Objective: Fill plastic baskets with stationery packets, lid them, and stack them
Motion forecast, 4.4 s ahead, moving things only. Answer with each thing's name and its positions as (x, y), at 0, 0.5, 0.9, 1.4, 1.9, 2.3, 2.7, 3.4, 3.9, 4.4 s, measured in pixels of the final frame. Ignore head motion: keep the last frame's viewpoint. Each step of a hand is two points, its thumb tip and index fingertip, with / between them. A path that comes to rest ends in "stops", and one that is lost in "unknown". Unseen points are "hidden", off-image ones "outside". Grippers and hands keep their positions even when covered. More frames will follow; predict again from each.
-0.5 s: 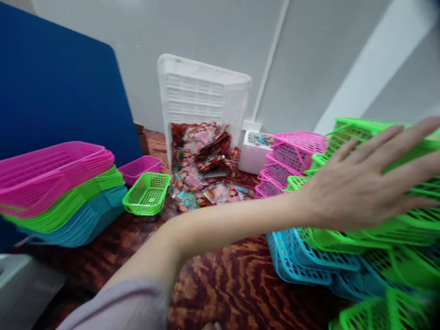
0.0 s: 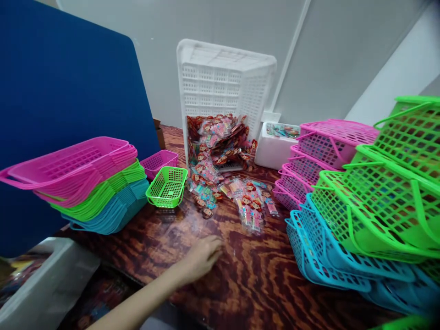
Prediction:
bunch of stationery packets: (252, 214) (252, 214) (252, 214) (229, 255) (225, 260) (220, 264) (218, 269) (207, 252) (224, 244) (248, 264)

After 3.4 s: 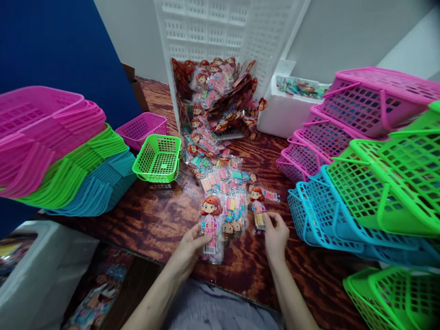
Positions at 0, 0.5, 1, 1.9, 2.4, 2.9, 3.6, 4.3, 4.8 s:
bunch of stationery packets: (211, 229) (229, 219) (252, 235) (227, 238) (233, 237) (240, 247) (237, 249) (235, 263) (226, 259)
left hand: (215, 235)/(216, 226) (209, 233)/(223, 226) (208, 220)/(203, 217) (217, 246)/(211, 216) (222, 243)/(232, 220) (224, 240)/(228, 244) (216, 241)/(225, 242) (214, 253)/(227, 251) (212, 254)/(218, 250)
right hand: (264, 214)/(263, 216) (241, 237)/(239, 213) (251, 230)/(252, 229) (242, 242)/(233, 231) (241, 244)/(232, 237) (248, 199)/(250, 186) (253, 217)/(246, 215) (250, 254)/(242, 246) (240, 257)/(234, 253)

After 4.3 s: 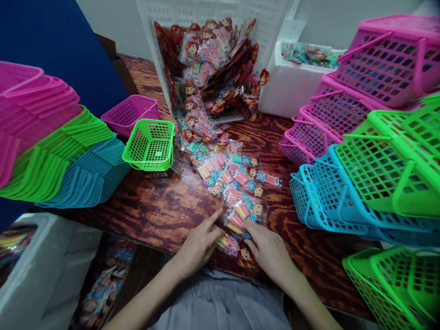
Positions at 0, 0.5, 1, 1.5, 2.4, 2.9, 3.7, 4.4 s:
bunch of stationery packets: (234, 247) (225, 244) (224, 244) (224, 252) (234, 247) (238, 257) (239, 261) (238, 256)
left hand: (212, 239)/(226, 237) (210, 240)/(216, 236) (206, 242)/(212, 216) (203, 247)/(213, 219) (219, 243)/(225, 240) (220, 246)/(232, 237) (223, 250)/(232, 245) (228, 252)/(234, 235)
right hand: (249, 238)/(241, 231) (239, 242)/(233, 238) (239, 246)/(231, 236) (238, 259)/(228, 244) (243, 236)/(241, 226) (243, 215)/(240, 214) (241, 223)/(240, 231) (236, 177)/(235, 175)

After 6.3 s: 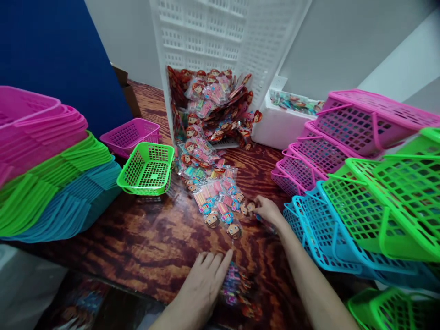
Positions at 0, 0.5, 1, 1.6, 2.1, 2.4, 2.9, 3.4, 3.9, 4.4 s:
bunch of stationery packets: (235, 286) (235, 289) (234, 287) (234, 283) (235, 283) (232, 282) (230, 290) (230, 293) (230, 290) (231, 294)
left hand: (214, 283)/(231, 254) (222, 290)/(228, 265) (226, 291)/(228, 264) (226, 290)/(229, 262) (222, 294)/(228, 263) (220, 287)/(228, 265) (205, 291)/(226, 269) (206, 290)/(223, 272) (200, 293)/(221, 271) (214, 284)/(225, 272)
right hand: (253, 210)/(253, 205) (261, 227)/(263, 224) (235, 213)/(237, 213) (228, 191)/(229, 190) (236, 216)/(237, 199) (238, 252)/(232, 245) (245, 265)/(234, 259) (245, 273)/(228, 260) (253, 269)/(238, 266) (241, 271)/(230, 267)

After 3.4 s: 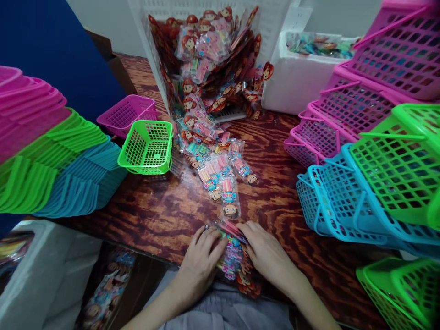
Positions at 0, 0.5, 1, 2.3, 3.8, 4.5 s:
bunch of stationery packets: (236, 258) (236, 256) (236, 259) (234, 256) (221, 260) (224, 258)
left hand: (213, 256)/(229, 241) (207, 258)/(227, 240) (220, 251)/(230, 241) (222, 259)/(229, 232) (208, 259)/(217, 237) (210, 253)/(219, 236)
right hand: (251, 242)/(234, 231) (259, 238)/(245, 236) (247, 241)/(236, 237) (210, 183)/(211, 178) (229, 236)/(218, 202) (228, 236)/(213, 222)

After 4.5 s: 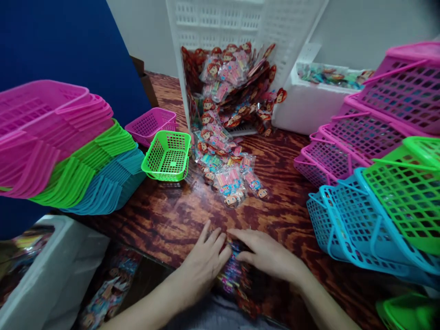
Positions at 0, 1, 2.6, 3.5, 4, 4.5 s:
open green basket: (167, 155) (167, 155) (178, 193) (219, 234) (220, 230) (217, 230)
bunch of stationery packets: (236, 272) (232, 270) (264, 258) (214, 238) (208, 231) (205, 232)
left hand: (221, 266)/(230, 248) (218, 274)/(233, 244) (192, 237)/(204, 229) (181, 210)/(184, 196) stops
right hand: (240, 250)/(225, 233) (234, 237)/(225, 236) (253, 258)/(254, 226) (200, 229)/(201, 226) (211, 225)/(207, 203) (214, 238)/(203, 209)

